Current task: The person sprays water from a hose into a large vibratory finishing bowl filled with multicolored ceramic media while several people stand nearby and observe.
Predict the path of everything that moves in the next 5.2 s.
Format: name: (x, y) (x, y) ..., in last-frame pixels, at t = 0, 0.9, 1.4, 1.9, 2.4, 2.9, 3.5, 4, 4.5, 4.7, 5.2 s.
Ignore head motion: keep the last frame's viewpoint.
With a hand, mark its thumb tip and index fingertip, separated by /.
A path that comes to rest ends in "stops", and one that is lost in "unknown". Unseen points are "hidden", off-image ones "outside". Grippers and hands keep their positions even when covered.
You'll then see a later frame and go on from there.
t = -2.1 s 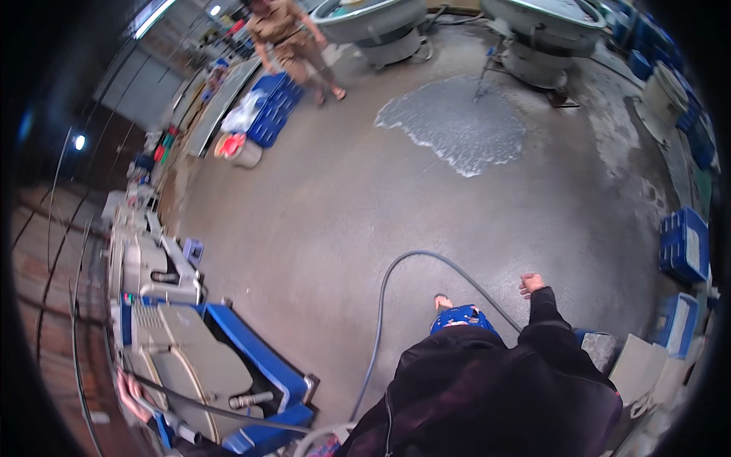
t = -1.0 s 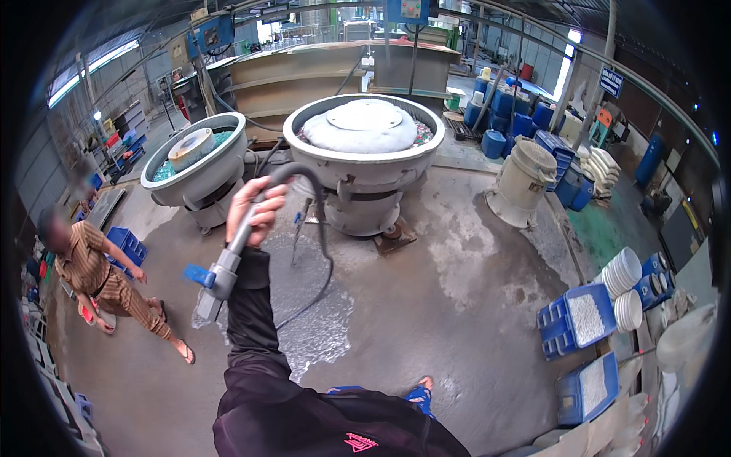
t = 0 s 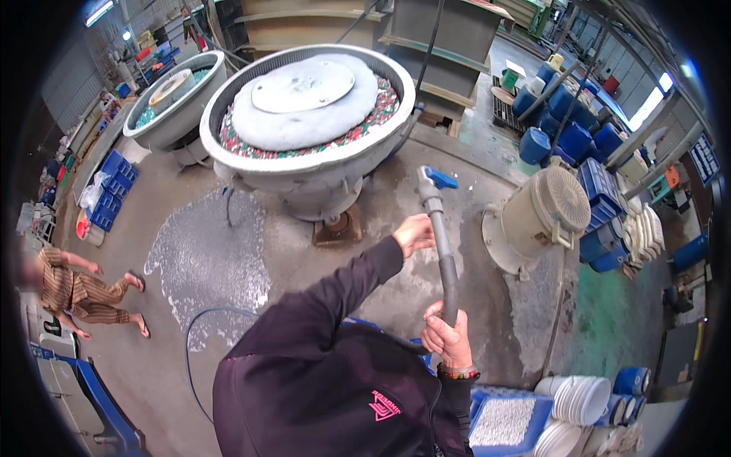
gray water hose with blue valve: (448, 274) (465, 127) (453, 82) (454, 77) (450, 75) (437, 67) (435, 64) (434, 66) (441, 70) (440, 77) (434, 78)
left hand: (433, 224)/(439, 220) (435, 88)/(426, 87) (447, 88)/(437, 89) (476, 90)/(476, 96) (477, 87)/(473, 95) (465, 76)/(462, 86) (458, 75)/(455, 80) (456, 72)/(455, 79) (462, 72)/(461, 77) (461, 75)/(461, 81) (458, 80)/(456, 85)
right hand: (430, 317)/(427, 319) (479, 145)/(477, 143) (465, 93)/(464, 95) (459, 64)/(454, 77) (407, 56)/(407, 64) (402, 49)/(401, 53) (400, 46)/(397, 50) (398, 53)/(396, 58) (408, 64)/(402, 67) (404, 73)/(398, 77) (394, 70)/(390, 75)

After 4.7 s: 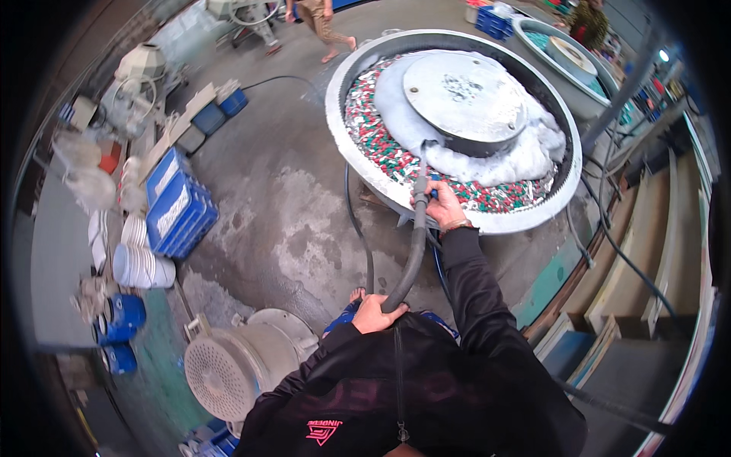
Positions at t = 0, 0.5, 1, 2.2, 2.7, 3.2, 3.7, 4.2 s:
gray water hose with blue valve: (415, 260) (425, 257) (355, 223) (323, 201) (328, 206) (378, 246) (409, 242) (468, 249)
left hand: (405, 308)/(400, 307) (391, 289)/(388, 286) (328, 259)/(322, 264) (318, 255)/(316, 257) (315, 255)/(316, 255) (334, 270)/(340, 264) (369, 277)/(366, 274) (422, 287)/(415, 283)
right hand: (426, 188)/(424, 181) (458, 192)/(456, 190) (383, 154)/(384, 154) (324, 122)/(331, 115) (332, 130)/(335, 128) (433, 187)/(437, 184) (464, 177)/(470, 171) (519, 183)/(518, 176)

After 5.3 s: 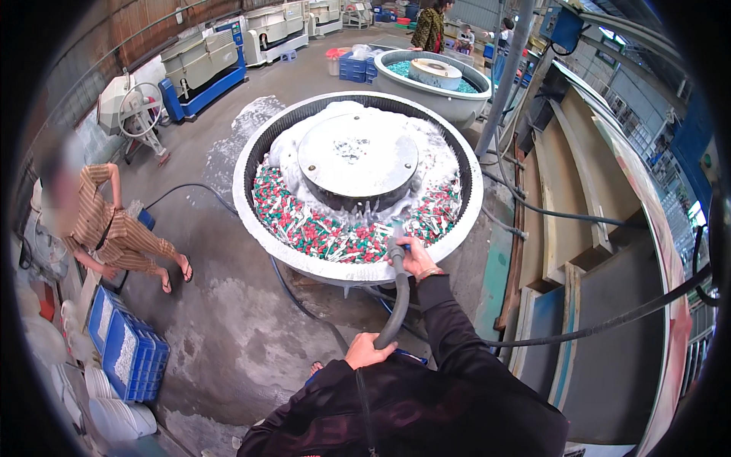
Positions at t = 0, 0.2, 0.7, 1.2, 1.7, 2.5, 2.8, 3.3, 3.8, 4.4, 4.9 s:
gray water hose with blue valve: (402, 299) (386, 301) (371, 307) (380, 298) (372, 292) (299, 277) (240, 268) (236, 271) (236, 262) (251, 274) (297, 302)
left hand: (395, 343)/(388, 343) (392, 346)/(382, 350) (375, 350)/(368, 351) (377, 349)/(371, 349) (374, 341)/(368, 343) (286, 313)/(283, 319) (237, 309)/(239, 314) (231, 312)/(232, 316) (227, 303)/(227, 309) (232, 305)/(231, 309) (255, 325)/(259, 320)
right hand: (398, 240)/(392, 241) (365, 234)/(358, 234) (357, 240)/(353, 240) (363, 226)/(359, 222) (351, 227)/(344, 226) (308, 221)/(307, 223) (245, 203)/(245, 205) (245, 203)/(247, 203) (243, 196)/(243, 199) (269, 219)/(270, 221) (339, 252)/(338, 251)

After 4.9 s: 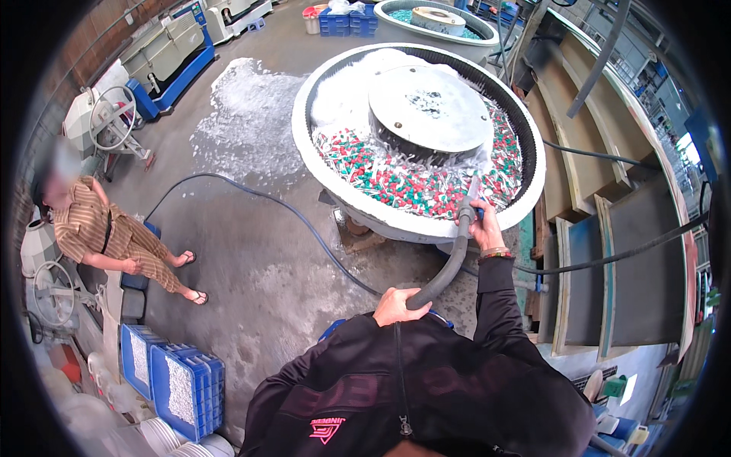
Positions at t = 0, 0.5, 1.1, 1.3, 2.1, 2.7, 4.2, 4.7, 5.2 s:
gray water hose with blue valve: (453, 263) (384, 238) (358, 239) (356, 240) (372, 237) (365, 250) (403, 237) (392, 231) (326, 196)
left hand: (428, 304)/(425, 296) (396, 288)/(389, 293) (368, 290)/(363, 297) (366, 290)/(360, 298) (378, 294)/(370, 299) (371, 303)/(365, 309) (420, 279)/(413, 285) (386, 262)/(389, 272) (297, 220)/(298, 243)
right hand: (471, 202)/(463, 202) (360, 154)/(358, 156) (334, 159)/(331, 161) (330, 154)/(328, 157) (360, 150)/(357, 151) (353, 172)/(350, 173) (371, 164)/(366, 168) (378, 168)/(375, 172) (349, 138)/(348, 144)

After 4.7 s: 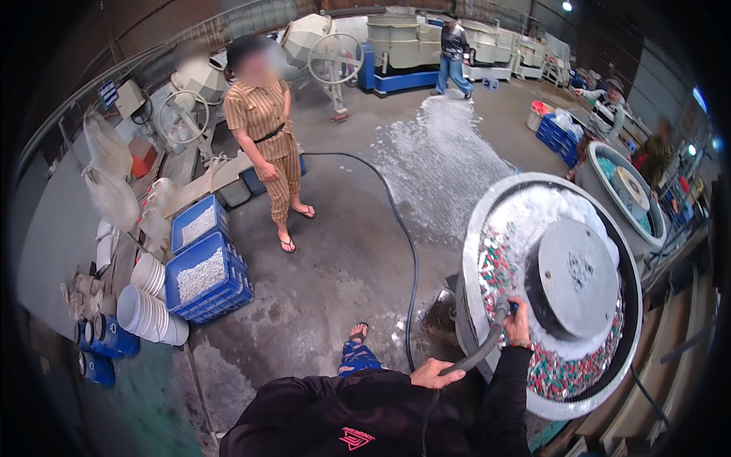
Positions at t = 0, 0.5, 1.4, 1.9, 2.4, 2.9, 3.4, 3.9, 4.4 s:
gray water hose with blue valve: (482, 352) (466, 288) (453, 188) (371, 136) (357, 134) (346, 128) (339, 120) (327, 112) (310, 116)
left hand: (461, 371)/(453, 378) (437, 288)/(420, 302) (428, 169)/(424, 183) (449, 146)/(448, 159) (432, 142)/(433, 152) (405, 135)/(408, 143) (382, 150)/(387, 154) (342, 153)/(344, 158) (334, 148)/(335, 152)
right hand: (513, 297)/(508, 298) (514, 257)/(509, 261) (499, 202)/(503, 201) (467, 138)/(471, 142) (410, 117)/(412, 120) (375, 116)/(375, 119) (356, 122)/(356, 124) (347, 123)/(345, 125) (336, 132)/(334, 132)

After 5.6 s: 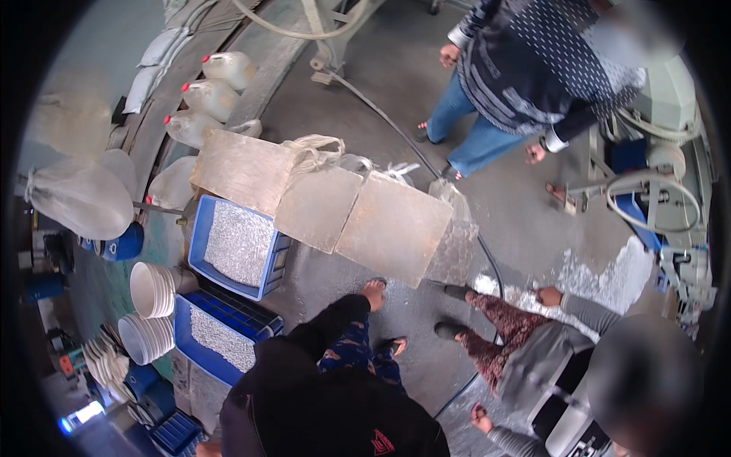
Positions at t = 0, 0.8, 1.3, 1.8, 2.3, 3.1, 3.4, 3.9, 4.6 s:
gray water hose with blue valve: (496, 280) (495, 274) (491, 265) (487, 278) (445, 432) (458, 442) (501, 275) (493, 269) (526, 317)
left hand: (385, 296)/(384, 286) (382, 302)/(382, 301) (389, 302)/(387, 286) (380, 304)/(379, 306) (460, 271)/(472, 264) unknown
right hand: (483, 407)/(483, 406) (486, 402)/(486, 400) (486, 399)/(484, 396) (489, 402)/(488, 398) outside outside (475, 443)/(474, 442) (490, 366)/(492, 364) outside

